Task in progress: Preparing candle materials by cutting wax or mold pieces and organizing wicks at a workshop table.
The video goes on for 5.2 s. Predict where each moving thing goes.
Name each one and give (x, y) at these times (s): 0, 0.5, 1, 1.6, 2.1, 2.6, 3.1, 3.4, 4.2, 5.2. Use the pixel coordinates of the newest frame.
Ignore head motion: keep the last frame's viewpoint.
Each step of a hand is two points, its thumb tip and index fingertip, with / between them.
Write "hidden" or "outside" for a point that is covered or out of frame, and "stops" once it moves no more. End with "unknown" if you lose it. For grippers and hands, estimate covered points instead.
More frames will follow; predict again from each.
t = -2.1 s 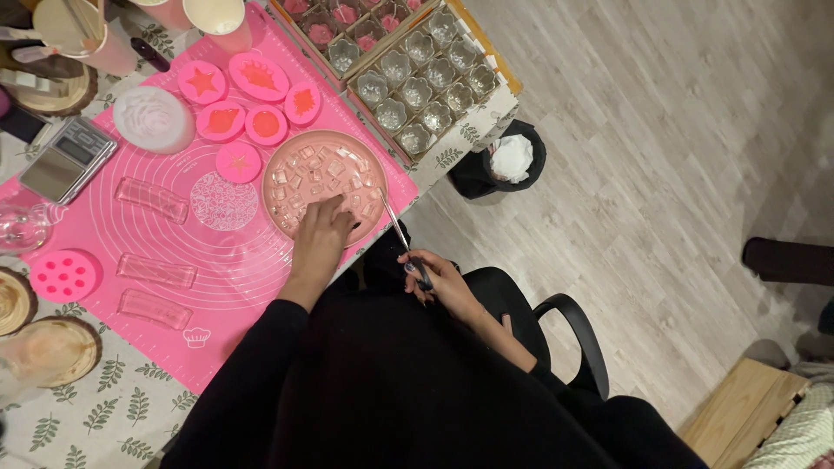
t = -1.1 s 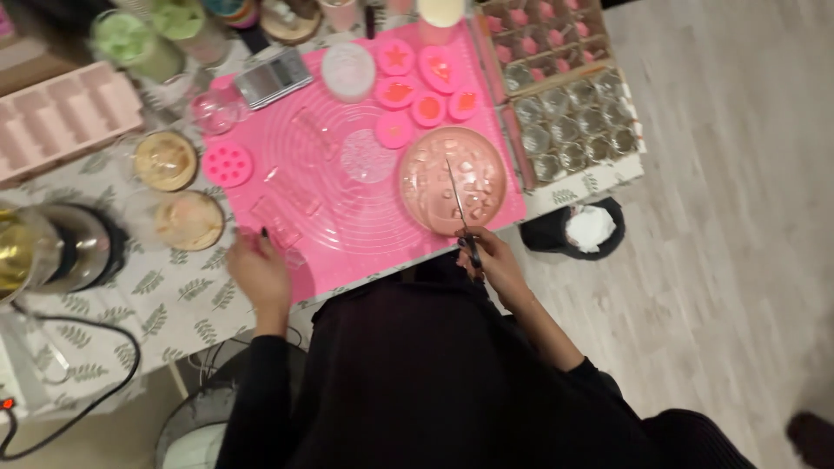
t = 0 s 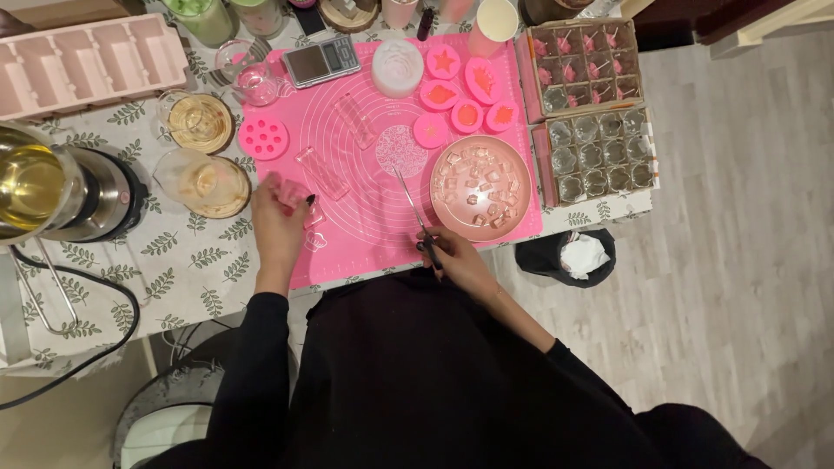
black-handled scissors: (422, 229) (417, 229) (418, 229) (425, 223) (433, 218) (443, 216) (446, 218) (454, 219) (484, 218) (470, 241)
clear gel wax slab: (356, 122) (356, 122) (356, 122) (356, 122) (356, 122) (338, 114) (352, 124) (378, 144) (433, 112) (436, 140)
left hand: (301, 202)/(277, 175) (301, 199)/(284, 180) (285, 191)/(281, 176) (291, 191)/(279, 176) (335, 118)/(321, 96) (350, 123)/(329, 95) (361, 123)/(361, 107) (381, 153)/(375, 133) (427, 109)/(422, 94) (409, 124)/(407, 113)
right hand: (426, 244)/(419, 235) (420, 244)/(412, 239) (422, 242)/(415, 236) (430, 241)/(421, 233) (439, 233)/(430, 225) (445, 233)/(438, 223) (449, 233)/(443, 221) (456, 240)/(448, 228) (490, 239)/(471, 228) (480, 268)/(457, 249)

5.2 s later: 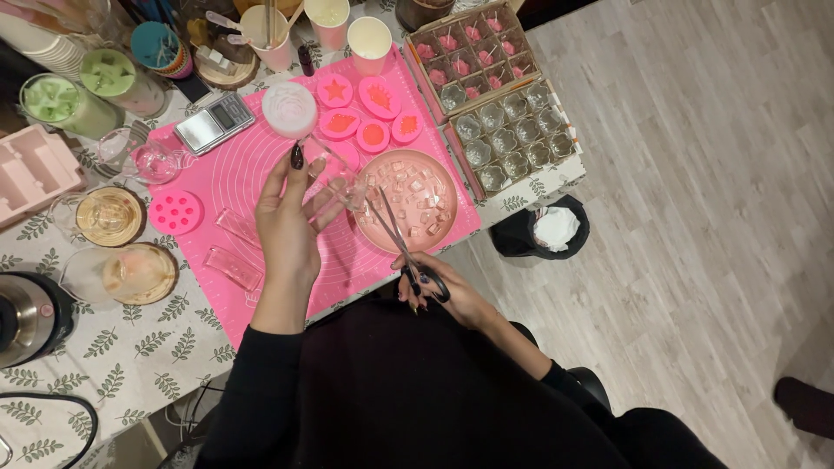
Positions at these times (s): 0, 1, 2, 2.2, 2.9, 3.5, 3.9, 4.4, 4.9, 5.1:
black-handled scissors: (405, 254) (401, 233) (402, 231) (401, 232) (401, 244) (398, 240) (392, 236) (384, 234) (385, 244) (388, 244)
clear gel wax slab: (335, 169) (348, 158) (342, 154) (339, 153) (341, 163) (343, 166) (329, 163) (321, 160) (321, 169) (325, 170)
left hand: (297, 165)/(300, 152) (321, 158)/(324, 141) (312, 154)/(323, 142) (310, 154)/(320, 142) (296, 151)/(313, 142) (313, 161)/(324, 145) (302, 150)/(310, 128) (297, 151)/(298, 128) (290, 154)/(298, 138) (297, 156)/(306, 141)
right hand: (419, 279)/(397, 265) (411, 272)/(395, 244) (415, 265)/(394, 242) (415, 272)/(395, 242) (415, 281)/(393, 250) (413, 277)/(392, 250) (407, 278)/(386, 248) (397, 271)/(374, 246) (398, 281)/(379, 262) (402, 278)/(380, 260)

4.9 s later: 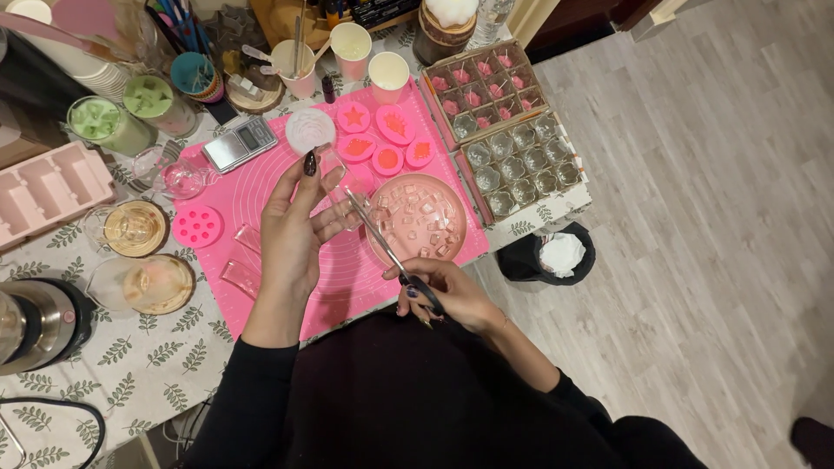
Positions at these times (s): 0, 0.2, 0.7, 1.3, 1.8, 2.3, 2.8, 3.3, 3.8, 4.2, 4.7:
black-handled scissors: (394, 258) (397, 257) (392, 247) (383, 244) (386, 242) (379, 231) (367, 244) (392, 253) (431, 254) (441, 269) (430, 275)
clear gel wax slab: (339, 185) (342, 186) (349, 188) (341, 187) (346, 192) (348, 196) (333, 209) (293, 231) (311, 235) (373, 240) (393, 243)
left hand: (310, 171)/(318, 157) (316, 172)/(325, 160) (325, 176)/(332, 162) (313, 179)/(321, 162) (320, 183)/(323, 158) (333, 195)/(322, 157) (302, 194)/(332, 184) (274, 222)/(280, 220) (300, 228)/(307, 226) (369, 242)/(371, 233) (383, 256)/(383, 235)
right hand: (406, 294)/(388, 276) (409, 291)/(389, 273) (402, 282)/(384, 260) (394, 281)/(377, 264) (395, 274)/(379, 262) (384, 263)/(371, 247) (375, 267)/(361, 262) (409, 267)/(385, 276) (438, 274)/(426, 269) (454, 286)/(436, 289) (442, 294)/(425, 293)

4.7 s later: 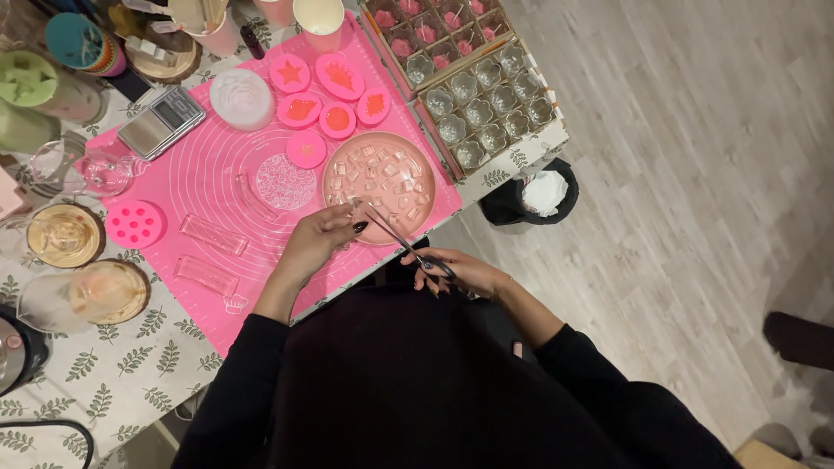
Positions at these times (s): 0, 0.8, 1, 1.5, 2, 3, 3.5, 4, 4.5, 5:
black-handled scissors: (407, 245) (416, 249) (417, 252) (419, 253) (414, 257) (398, 257) (402, 256) (409, 250) (399, 258) (385, 256)
clear gel wax slab: (364, 214) (366, 220) (366, 225) (366, 228) (355, 232) (357, 230) (346, 232) (338, 220) (335, 224) (334, 236)
left hand: (354, 230)/(352, 205) (362, 243)/(363, 207) (370, 247)/(358, 213) (367, 241)/(361, 229) (351, 249)/(345, 238) (364, 242)/(353, 234) (336, 240)/(342, 235) (336, 233)/(334, 214) (345, 234)/(326, 208) (344, 239)/(313, 208)
right hand: (422, 265)/(405, 263) (428, 266)/(410, 256) (430, 269)/(413, 261) (429, 268)/(417, 265) (426, 271)/(414, 273) (413, 275)/(400, 275) (417, 272)/(403, 274) (423, 265)/(409, 269) (415, 271)/(398, 275) (399, 272)/(383, 271)

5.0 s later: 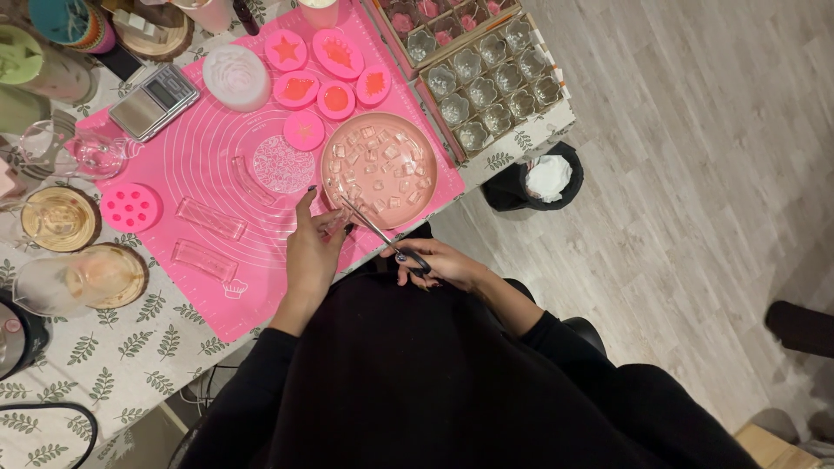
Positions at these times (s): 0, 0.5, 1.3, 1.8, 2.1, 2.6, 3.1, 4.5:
black-handled scissors: (387, 241) (384, 242) (405, 235) (414, 241) (410, 235) (409, 230) (397, 225) (413, 233)
clear gel wax slab: (334, 220) (333, 217) (326, 208) (358, 205) (360, 201) (370, 199) (353, 195) (362, 195)
left hand: (344, 223)/(312, 191) (341, 226)/(315, 184) (328, 228)/(308, 203) (365, 214)/(342, 183) (374, 214)/(352, 179) (379, 214)/(363, 176) (363, 206)/(347, 169) (372, 204)/(344, 167)
right hand: (401, 258)/(384, 256) (395, 257)/(381, 258) (418, 243)/(398, 247) (430, 256)/(411, 260) (423, 252)/(405, 252) (418, 249)/(402, 243) (408, 240)/(392, 240) (431, 248)/(408, 250)

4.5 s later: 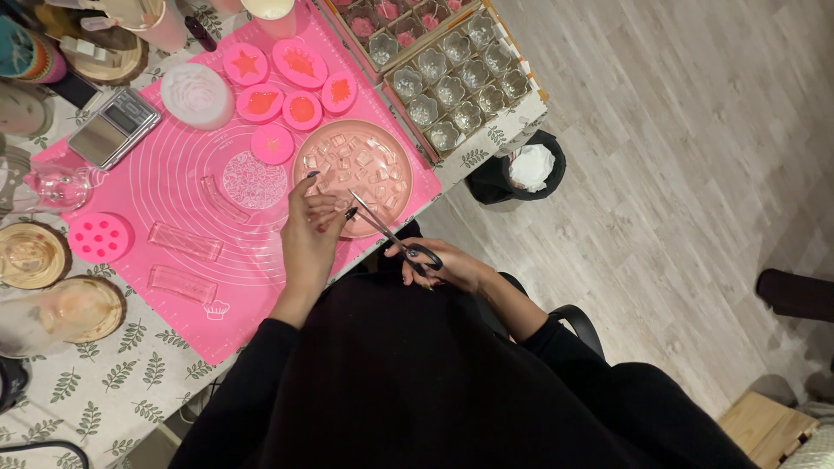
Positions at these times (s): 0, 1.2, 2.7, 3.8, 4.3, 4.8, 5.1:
black-handled scissors: (392, 237) (398, 230) (416, 228) (425, 224) (410, 227) (371, 244) (371, 242)
clear gel wax slab: (336, 203) (354, 197) (341, 187) hidden hidden hidden hidden
left hand: (348, 212)/(316, 176) (362, 211)/(345, 171) (346, 197)/(331, 161) (380, 227)/(364, 199) (251, 243)/(221, 230) (206, 218)/(187, 204) (232, 193)/(201, 181)
right hand: (410, 251)/(390, 254) (410, 247)/(394, 246) (428, 247)/(413, 246) (432, 244)/(418, 238) (415, 248)/(404, 240) (382, 269)/(370, 259) (379, 265)/(369, 259)

